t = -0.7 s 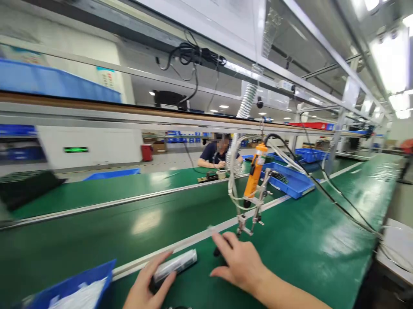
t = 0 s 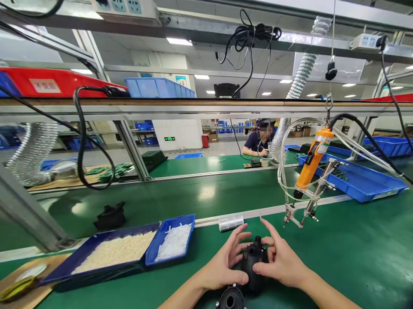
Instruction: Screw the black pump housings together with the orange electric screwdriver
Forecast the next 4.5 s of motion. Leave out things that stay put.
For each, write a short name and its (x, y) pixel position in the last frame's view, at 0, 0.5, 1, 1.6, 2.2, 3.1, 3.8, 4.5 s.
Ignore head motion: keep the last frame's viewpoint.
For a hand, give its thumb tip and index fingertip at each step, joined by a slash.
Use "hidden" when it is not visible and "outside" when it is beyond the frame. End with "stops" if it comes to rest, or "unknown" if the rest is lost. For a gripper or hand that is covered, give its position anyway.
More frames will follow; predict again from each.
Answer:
black pump housing: (254, 264) (246, 248) (245, 247) (245, 248) (244, 248) (251, 249) (257, 262) (258, 283)
left hand: (245, 286)/(247, 227) (252, 263)/(246, 229) (249, 257)/(243, 233) (249, 257)/(243, 232) (250, 258)/(242, 233) (243, 266)/(250, 237) (234, 276)/(249, 243) (236, 251)/(246, 235)
right hand: (257, 266)/(262, 220) (257, 238)/(259, 221) (251, 248)/(256, 262) (248, 249)/(253, 262) (249, 253)/(252, 261) (246, 262)/(254, 259) (271, 272)/(263, 257) outside/(249, 275)

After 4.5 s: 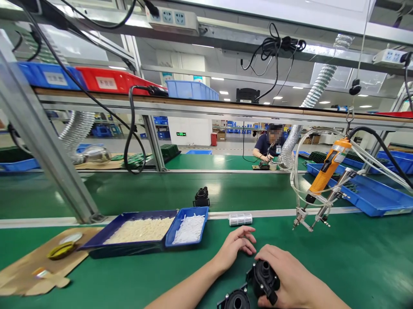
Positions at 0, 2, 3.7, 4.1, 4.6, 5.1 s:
black pump housing: (237, 301) outside hidden hidden hidden hidden
black pump housing: (201, 197) (201, 197) (201, 197) (258, 215) (263, 224) (269, 234)

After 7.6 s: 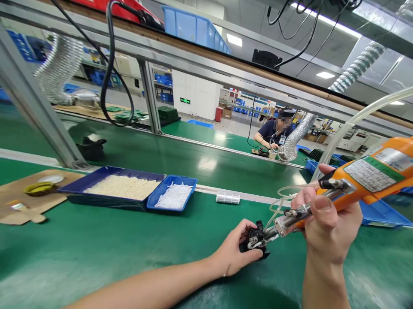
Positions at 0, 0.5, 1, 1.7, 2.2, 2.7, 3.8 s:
black pump housing: (254, 241) (255, 241) (253, 243) (257, 250) (256, 251) stops
orange electric screwdriver: (365, 179) (346, 175) (320, 176) (382, 184) (354, 174) (332, 171) (401, 188)
left hand: (262, 255)/(256, 233) (261, 256)/(257, 234) (263, 255)/(258, 235) (263, 269)/(251, 215) (266, 272)/(265, 238) (266, 270)/(262, 244) outside
right hand: (311, 192)/(318, 168) (301, 186)/(310, 166) (267, 197)/(284, 188) (344, 187)/(340, 168) (305, 186)/(312, 170) (283, 185)/(298, 172) (351, 190)/(351, 178)

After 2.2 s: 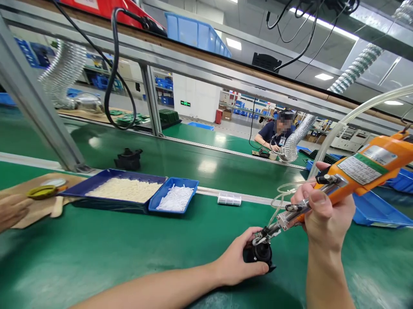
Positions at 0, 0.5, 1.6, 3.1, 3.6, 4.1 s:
black pump housing: (259, 253) (259, 253) (260, 256) (256, 237) (256, 240) (297, 228)
orange electric screwdriver: (356, 173) (334, 171) (404, 188) (354, 175) (325, 180) (373, 182)
left hand: (269, 274)/(267, 240) (270, 272)/(265, 246) outside (263, 244)/(258, 232) (263, 244)/(256, 231) (246, 222)/(245, 207)
right hand: (308, 187)/(314, 170) (285, 185)/(300, 173) (354, 190)/(353, 178) (309, 189)/(318, 171) (284, 193)/(298, 184) (329, 186)/(336, 177)

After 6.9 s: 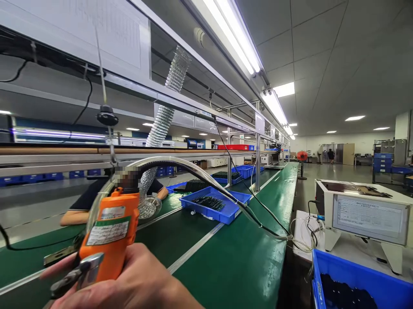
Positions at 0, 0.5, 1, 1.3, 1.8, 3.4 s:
orange electric screwdriver: hidden (119, 231) (112, 230) (113, 229) (66, 255) (73, 257)

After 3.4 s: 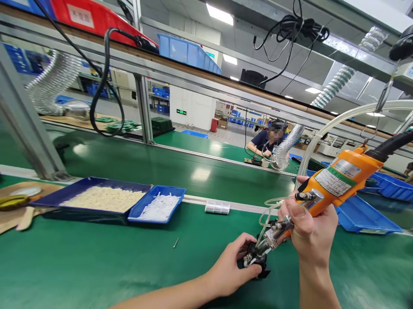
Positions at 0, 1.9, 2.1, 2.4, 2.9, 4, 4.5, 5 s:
black pump housing: (254, 261) (256, 268) (256, 270) (256, 269) (249, 249) (249, 249) (250, 248) (241, 231)
orange electric screwdriver: (332, 183) (337, 181) (319, 180) (304, 184) (372, 189) (330, 184) (313, 184) (353, 190)
left hand: (262, 273)/(259, 248) (267, 298)/(266, 256) (267, 297)/(265, 260) (268, 297)/(267, 260) (252, 268)/(252, 228) (257, 266)/(255, 233) (256, 264)/(255, 230) (241, 245)/(237, 209)
right hand: (283, 199)/(295, 183) (298, 194)/(303, 180) (273, 197)/(286, 187) (264, 201)/(278, 191) (312, 198)/(324, 188) (287, 199)/(296, 187) (278, 199)/(289, 191) (333, 209)/(320, 194)

